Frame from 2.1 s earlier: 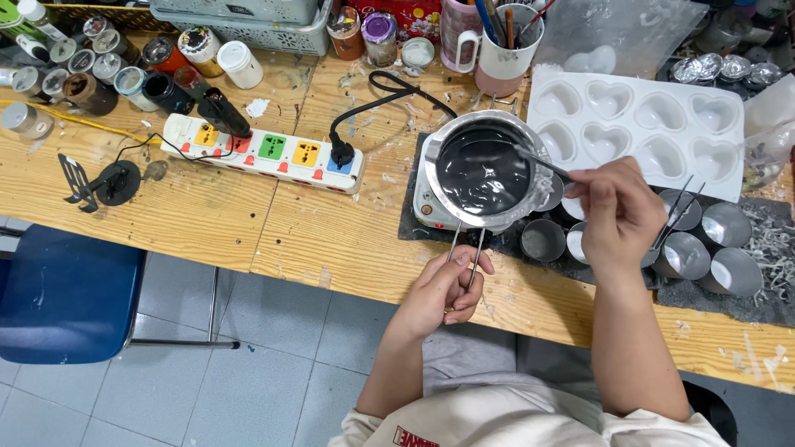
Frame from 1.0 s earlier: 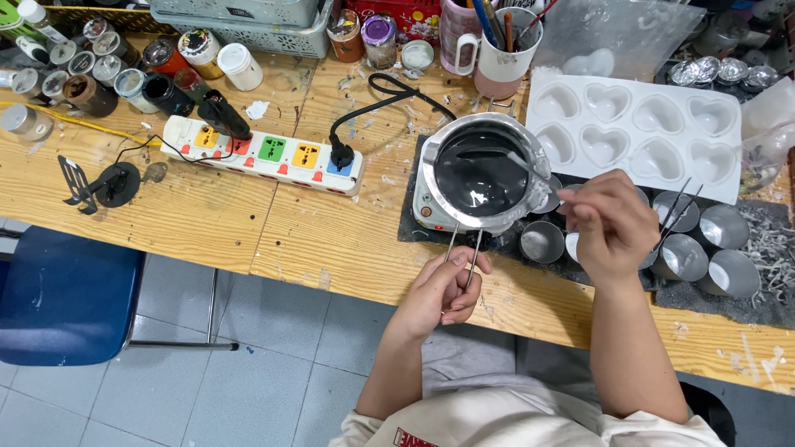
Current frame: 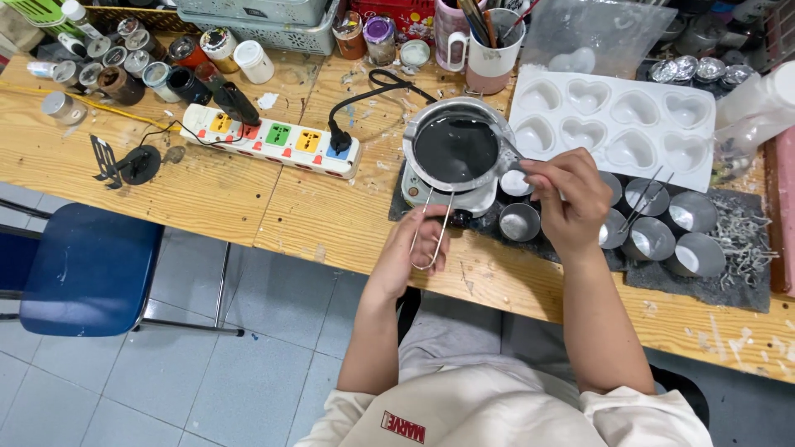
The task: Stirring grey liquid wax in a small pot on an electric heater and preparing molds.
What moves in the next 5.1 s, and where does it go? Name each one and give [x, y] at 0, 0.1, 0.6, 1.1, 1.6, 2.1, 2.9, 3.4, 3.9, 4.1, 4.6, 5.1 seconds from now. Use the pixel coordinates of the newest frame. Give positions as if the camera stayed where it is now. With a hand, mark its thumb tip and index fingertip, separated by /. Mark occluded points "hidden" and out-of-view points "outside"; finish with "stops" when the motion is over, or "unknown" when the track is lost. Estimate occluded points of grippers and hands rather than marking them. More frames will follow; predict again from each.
small steel melting pot with wire handle: [456, 147] [440, 121] stops
metal spoon: [509, 148] [507, 149] [511, 154] [655, 166] [613, 141] [596, 145] [578, 155] stops
metal tweezers: [645, 200] [645, 200] [645, 200] [645, 200] [645, 200] [644, 169] [652, 190] [643, 194] [651, 190] [645, 195] [651, 189] [664, 181]
left hand: [418, 211]/[450, 217] [407, 212]/[434, 209] [449, 244]/[448, 222] [637, 192]/[664, 153] [630, 132]/[625, 118] [597, 119]/[589, 118] [579, 126]/[577, 123] stops
right hand: [527, 168]/[526, 164] [523, 172]/[524, 166] [550, 168]/[542, 165] [667, 164]/[668, 161] [681, 173]/[672, 150] [656, 182]/[652, 163] [626, 194]/[645, 177] [615, 196]/[627, 182] [619, 191]/[635, 178] [616, 194]/[628, 183] [621, 192]/[633, 180] [636, 175]/[647, 173]

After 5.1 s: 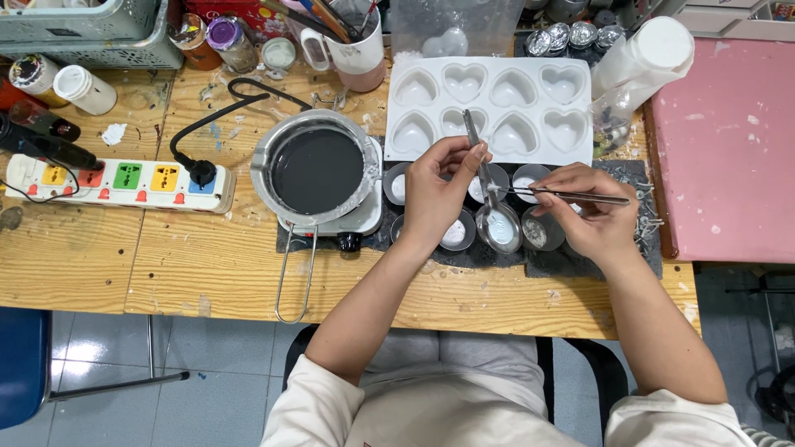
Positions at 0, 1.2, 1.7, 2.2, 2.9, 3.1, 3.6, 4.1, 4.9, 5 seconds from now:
metal spoon: [486, 180] [472, 163] [468, 159] [470, 163] [471, 169] [476, 172] [467, 168] [460, 161] stops
metal tweezers: [571, 196] [560, 218] [585, 197] [614, 163] [579, 160] [561, 192] [553, 196] [566, 201] [567, 200] [571, 187]
left hand: [482, 150]/[481, 145] [457, 137]/[458, 130] [451, 135]/[452, 127] [458, 137]/[455, 126] [468, 148]/[472, 137] [476, 151]/[479, 142] [466, 145]/[468, 136] [454, 136]/[455, 124] stops
right hand: [544, 194]/[553, 191] [552, 229]/[539, 211] [566, 203]/[568, 198] [604, 171]/[610, 164] [589, 154]/[580, 153] [544, 187]/[544, 179] [535, 196]/[533, 189] [544, 201]/[540, 202] [551, 203]/[552, 199] [564, 187]/[566, 177]

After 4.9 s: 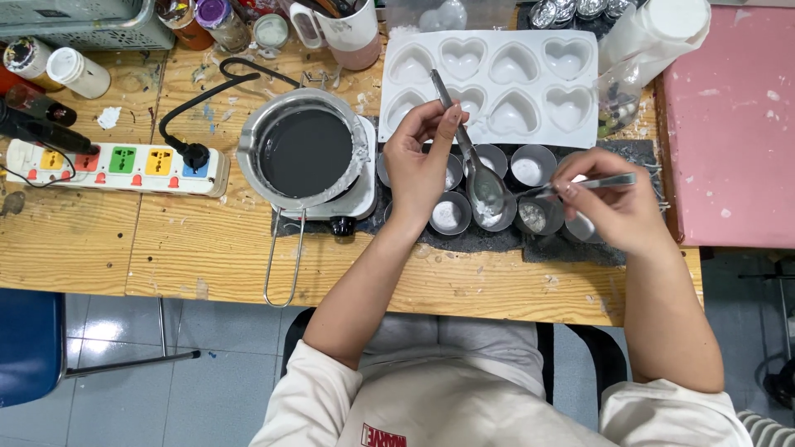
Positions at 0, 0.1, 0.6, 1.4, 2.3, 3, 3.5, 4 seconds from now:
metal spoon: [466, 143] [467, 142] [458, 121] [449, 120] [469, 130] [482, 144] [538, 133] [423, 119]
metal tweezers: [578, 185] [582, 171] [497, 189] [489, 173] [617, 159] [580, 174] [581, 224] [581, 224]
left hand: [456, 115]/[454, 104] [457, 114]/[454, 104] [451, 103]/[444, 89] [445, 102]/[439, 89] [453, 102]/[451, 92] [473, 113]/[475, 99] [534, 138]/[541, 122] [334, 248]/[311, 200]
right hand: [561, 188]/[562, 184] [575, 171]/[578, 161] [488, 195]/[494, 180] [484, 178]/[487, 168] [616, 172]/[611, 152] [584, 186]/[603, 187] [544, 120]/[539, 112] [499, 83]/[483, 103]

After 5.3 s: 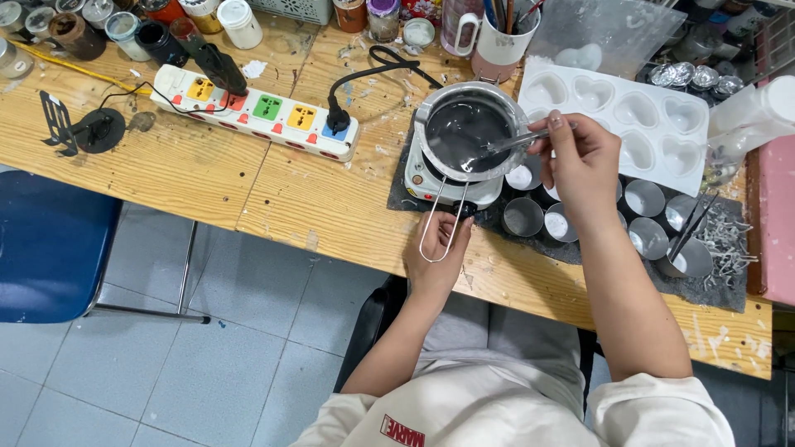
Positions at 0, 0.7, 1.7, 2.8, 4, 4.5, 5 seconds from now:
metal spoon: [519, 140] [532, 123] [514, 133] [495, 105] [505, 146] [464, 145] [519, 107]
left hand: [475, 223]/[454, 224] [476, 219]/[451, 223] [471, 216]/[453, 227] [432, 193]/[451, 229] [435, 192]/[449, 229] [447, 194]/[464, 231] [436, 198]/[458, 215]
right hand: [554, 115]/[534, 130] [598, 109]/[573, 121] [534, 145]/[529, 137] [542, 121]/[512, 114] [522, 142]/[528, 142] [475, 127]/[487, 142] [530, 78]/[548, 101]

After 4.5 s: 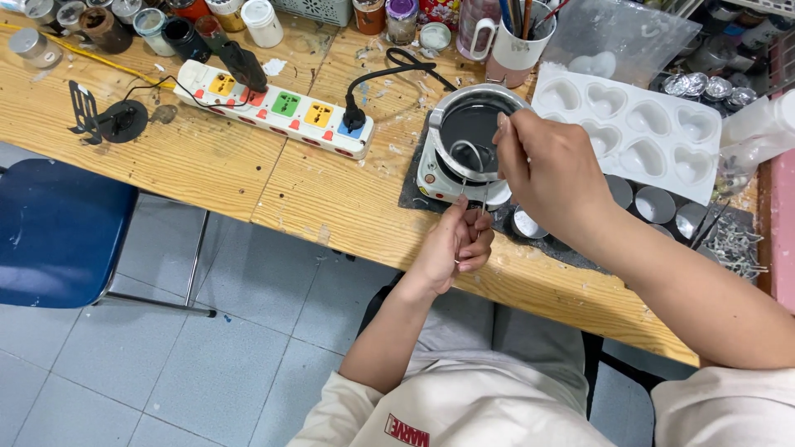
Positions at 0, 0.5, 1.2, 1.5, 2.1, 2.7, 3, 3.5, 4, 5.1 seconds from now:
small steel melting pot with wire handle: [476, 134] [486, 137] [491, 137] stops
metal spoon: [484, 144] [540, 110] [520, 138] [512, 113] [481, 90] [465, 104] [483, 133] [508, 83] [473, 112] [523, 93]
left hand: [461, 194]/[477, 231] [450, 197]/[471, 215] [453, 211]/[459, 192] [445, 207]/[451, 189] [415, 185]/[430, 169] [409, 154]/[426, 146] [411, 154]/[427, 146] [414, 162]/[429, 152] [411, 159]/[428, 150] [430, 190]/[438, 205]
right hand: [497, 127]/[507, 142] [552, 82]/[568, 105] [532, 50]/[544, 68] [516, 31]/[529, 52] [467, 40]/[494, 51] [452, 89]/[465, 89] [498, 120]/[492, 120] [509, 51]/[522, 66] [483, 82]/[478, 88] [575, 96]/[556, 91]

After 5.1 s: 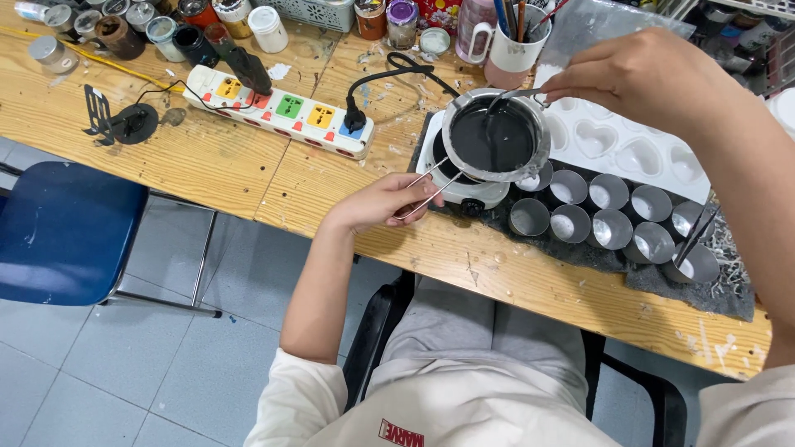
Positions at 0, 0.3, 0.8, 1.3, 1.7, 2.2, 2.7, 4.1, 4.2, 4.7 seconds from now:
metal spoon: [519, 94] [542, 119] [552, 117] [528, 120] [528, 126] [583, 93] [608, 110] [605, 116] [600, 119] [611, 116]
left hand: [430, 188]/[438, 203] [431, 195]/[439, 207] [470, 212]/[480, 231] [484, 200]/[506, 231] [495, 202]/[520, 233] [473, 201]/[485, 235] [469, 200]/[478, 234] stops
right hand: [569, 97]/[551, 92] [583, 125]/[570, 116] [586, 101]/[579, 104] [554, 137]/[553, 126] [562, 123]/[559, 125] [652, 77]/[637, 94] [687, 105]/[657, 121] [678, 114]/[654, 128] [667, 115]/[646, 131] [676, 119]/[657, 132]

